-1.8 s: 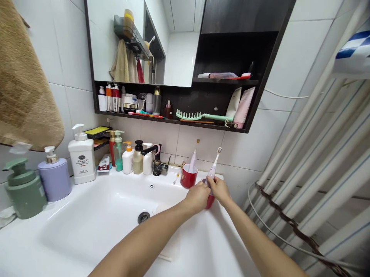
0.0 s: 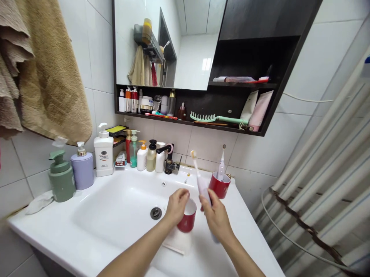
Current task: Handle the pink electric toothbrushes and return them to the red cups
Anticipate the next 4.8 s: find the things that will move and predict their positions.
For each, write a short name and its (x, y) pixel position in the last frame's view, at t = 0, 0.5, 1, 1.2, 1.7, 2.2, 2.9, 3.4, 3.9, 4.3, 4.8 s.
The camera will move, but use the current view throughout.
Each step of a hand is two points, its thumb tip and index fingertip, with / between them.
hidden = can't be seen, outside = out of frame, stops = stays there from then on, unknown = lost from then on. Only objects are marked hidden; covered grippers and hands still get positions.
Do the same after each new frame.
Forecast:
pink and blue electric toothbrush: (205, 197) (191, 208) (189, 214) (189, 210) (188, 211) (187, 212) (190, 219) (198, 205) (199, 205) (190, 215) (189, 214)
toothbrush head with pale yellow bristles: (195, 160) (175, 178) (175, 178) (174, 177) (173, 177) (173, 178) (161, 175) (196, 178) stops
toothbrush head with bright yellow bristles: (187, 177) (187, 177) (187, 177) (187, 177) (187, 177) (187, 177) (187, 177) (187, 177) (187, 177) (172, 178) (172, 180)
left hand: (188, 195)/(191, 195) (182, 185)/(183, 188) (179, 183)/(180, 187) (179, 183)/(179, 187) (178, 183)/(178, 187) (177, 183)/(178, 187) (169, 179)/(171, 182) (197, 180)/(195, 178) (185, 179)/(184, 178) (178, 183)/(177, 183) (178, 182)/(177, 185)
right hand: (200, 196)/(198, 193) (191, 214)/(187, 210) (187, 212)/(184, 220) (186, 214)/(184, 214) (185, 213)/(184, 218) (187, 215)/(183, 220) (190, 221)/(185, 220) (196, 214)/(193, 204) (197, 214)/(193, 206) (188, 219)/(184, 219) (188, 219)/(184, 219)

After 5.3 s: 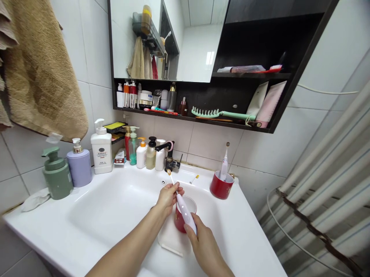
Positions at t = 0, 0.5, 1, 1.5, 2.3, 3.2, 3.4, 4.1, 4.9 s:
red cup with gold ornament: (221, 185) (221, 185) (221, 185) (221, 185) (221, 185) (221, 185) (221, 185) (221, 185) (219, 217)
red cup with gold ornament: (184, 215) (184, 215) (184, 215) (186, 219) (204, 183) (205, 177) stops
pink and blue electric toothbrush: (224, 170) (224, 170) (224, 170) (224, 170) (224, 170) (224, 170) (224, 170) (224, 170) (236, 205)
pink and blue electric toothbrush: (188, 218) (190, 217) (189, 223) (195, 186) (205, 166) (208, 162) stops
toothbrush head with bright yellow bristles: (171, 178) (176, 178) (177, 177) (207, 151) (210, 144) (213, 144) stops
toothbrush head with gray bristles: (227, 148) (227, 148) (227, 148) (227, 148) (227, 148) (227, 148) (227, 148) (227, 148) (259, 178)
left hand: (180, 184)/(177, 187) (182, 186)/(184, 191) (183, 185)/(185, 190) (183, 213)/(187, 205) (202, 186)/(204, 184) (204, 167)/(199, 152) (213, 165)/(199, 142) (205, 166)/(213, 190) (220, 205)/(213, 193)
right hand: (188, 223)/(185, 218) (187, 220)/(184, 216) (186, 217)/(183, 223) (192, 182)/(192, 183) (213, 179)/(213, 175) (222, 175)/(230, 161) (221, 167)/(238, 151) (223, 168)/(223, 176) (223, 221)/(222, 217)

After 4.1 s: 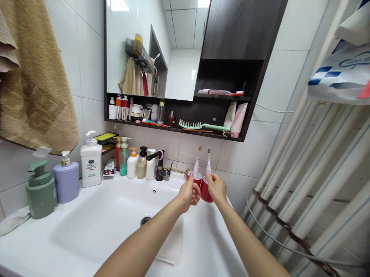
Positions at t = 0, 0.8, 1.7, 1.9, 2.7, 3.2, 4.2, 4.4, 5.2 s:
red cup with gold ornament: (207, 191) (205, 218) (173, 223) stops
pink and blue electric toothbrush: (209, 171) (218, 205) (163, 197) (171, 202) (178, 220) (176, 221) (178, 218) (181, 213) (178, 223)
toothbrush head with pale yellow bristles: (179, 189) (179, 189) (179, 189) (179, 189) (179, 189) (179, 189) (179, 189) (184, 187) (167, 185)
toothbrush head with gray bristles: (209, 155) (235, 180) (151, 164) (151, 170) (167, 185) (164, 186) (175, 180) stops
left hand: (191, 172)/(199, 193) (205, 206)/(199, 196) (159, 182)/(160, 182) (161, 184)/(162, 186) (171, 191)/(172, 193) (169, 190)/(169, 193) (176, 183)/(175, 183) (183, 187)/(183, 186) (171, 188)/(169, 191)
right hand: (207, 173)/(207, 180) (208, 221)/(208, 217) (177, 225)/(175, 223) (186, 218)/(179, 209) (175, 222)/(172, 220) (173, 222)/(170, 223) (174, 227)/(172, 220) (175, 223)/(174, 214) (174, 224)/(171, 222)

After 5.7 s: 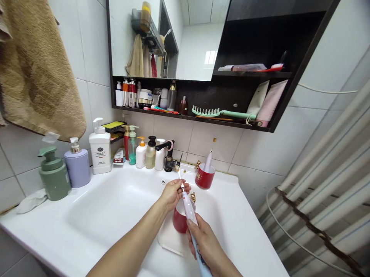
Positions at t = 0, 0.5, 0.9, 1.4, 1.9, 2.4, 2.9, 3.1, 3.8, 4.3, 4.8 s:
red cup with gold ornament: (182, 217) (182, 217) (182, 217) (182, 217) (182, 217) (185, 221) (196, 222) (219, 210) (226, 190) stops
red cup with gold ornament: (204, 176) (204, 176) (204, 176) (204, 176) (204, 176) (204, 176) (204, 176) (204, 176) (204, 176) (200, 195) (186, 220)
pink and blue electric toothbrush: (192, 220) (194, 220) (195, 219) (196, 218) (196, 220) (192, 187) (198, 194) (220, 182) (232, 172) stops
pink and blue electric toothbrush: (208, 162) (208, 162) (208, 162) (208, 162) (208, 162) (208, 162) (208, 162) (208, 162) (208, 162) (202, 178) (191, 194)
toothbrush head with pale yellow bristles: (179, 175) (180, 173) (180, 174) (183, 176) (184, 177) (205, 157) (201, 172) (225, 156) (239, 151) stops
toothbrush head with bright yellow bristles: (213, 144) (213, 144) (213, 144) (213, 144) (213, 144) (213, 144) (213, 144) (213, 144) (213, 144) (209, 155) (196, 169)
left hand: (182, 181)/(184, 182) (184, 180)/(185, 182) (187, 183)/(188, 185) (190, 185)/(190, 189) (190, 186)/(191, 190) (183, 213)/(187, 208) (191, 220)/(198, 218) (218, 210)/(220, 208) (222, 181)/(224, 177) (198, 200)/(202, 197) (182, 228)/(189, 226)
right hand: (186, 217)/(184, 221) (191, 215)/(186, 216) (190, 216)/(188, 207) (191, 216)/(189, 205) (190, 214)/(187, 211) (189, 184)/(190, 185) (194, 194)/(195, 195) (218, 184)/(218, 184) (229, 174)/(229, 173) (214, 180)/(217, 176) (188, 194)/(188, 198)

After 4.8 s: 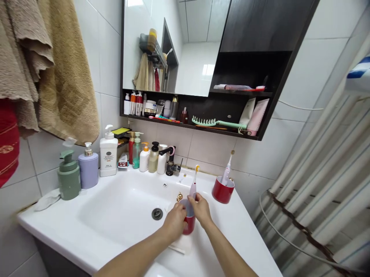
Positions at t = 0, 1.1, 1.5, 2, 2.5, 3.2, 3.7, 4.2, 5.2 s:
pink and blue electric toothbrush: (192, 195) (194, 214) (191, 210) (189, 218) (196, 205) (197, 207) (193, 215) (195, 218) (197, 214)
toothbrush head with bright yellow bristles: (196, 172) (181, 179) (179, 178) (171, 183) (180, 181) (190, 180) stops
left hand: (184, 225)/(190, 223) (186, 186)/(187, 188) (183, 186)/(184, 188) (173, 181)/(174, 182) unknown
right hand: (190, 194)/(189, 198) (190, 209)/(186, 209) (188, 210)/(186, 215) (188, 220)/(184, 219) (194, 209)/(190, 203) (194, 211)/(190, 207) (189, 216)/(185, 218) (191, 211)/(188, 220) (192, 209)/(190, 217)

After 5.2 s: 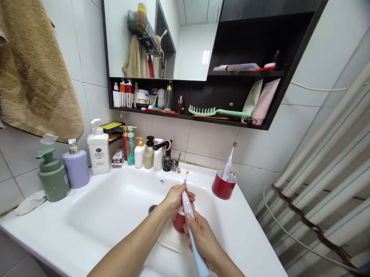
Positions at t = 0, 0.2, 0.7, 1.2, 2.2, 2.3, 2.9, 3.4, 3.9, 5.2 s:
red cup with gold ornament: (224, 185) (224, 185) (224, 185) (224, 185) (224, 185) (224, 185) (224, 185) (224, 185) (224, 185) (225, 199)
red cup with gold ornament: (182, 218) (182, 218) (183, 221) (197, 195) (205, 178) stops
pink and blue electric toothbrush: (227, 170) (227, 170) (227, 170) (227, 170) (227, 170) (227, 170) (227, 170) (227, 170) (227, 170) (236, 184)
pink and blue electric toothbrush: (191, 220) (189, 219) (183, 193) (198, 175) (210, 162) stops
toothbrush head with pale yellow bristles: (234, 148) (234, 148) (234, 148) (234, 148) (234, 148) (234, 148) (234, 148) (234, 148) (234, 148) (242, 155)
toothbrush head with gray bristles: (180, 175) (179, 173) (186, 164) (201, 150) (215, 142) stops
left hand: (185, 184)/(187, 190) (185, 182)/(188, 188) (179, 220)/(184, 217) (194, 195)/(196, 191) (204, 170)/(201, 155) (210, 168)/(202, 147) (196, 152)/(209, 174) (193, 170)/(201, 197) (184, 194)/(190, 219) (193, 201)/(193, 212)
right hand: (187, 211)/(185, 219) (189, 207)/(185, 216) (182, 191)/(182, 196) (199, 179)/(201, 177) (213, 174)/(219, 165) (219, 169)/(228, 156) (237, 167)/(221, 175) (219, 180)/(217, 203) (201, 204)/(204, 226) (225, 201)/(225, 197)

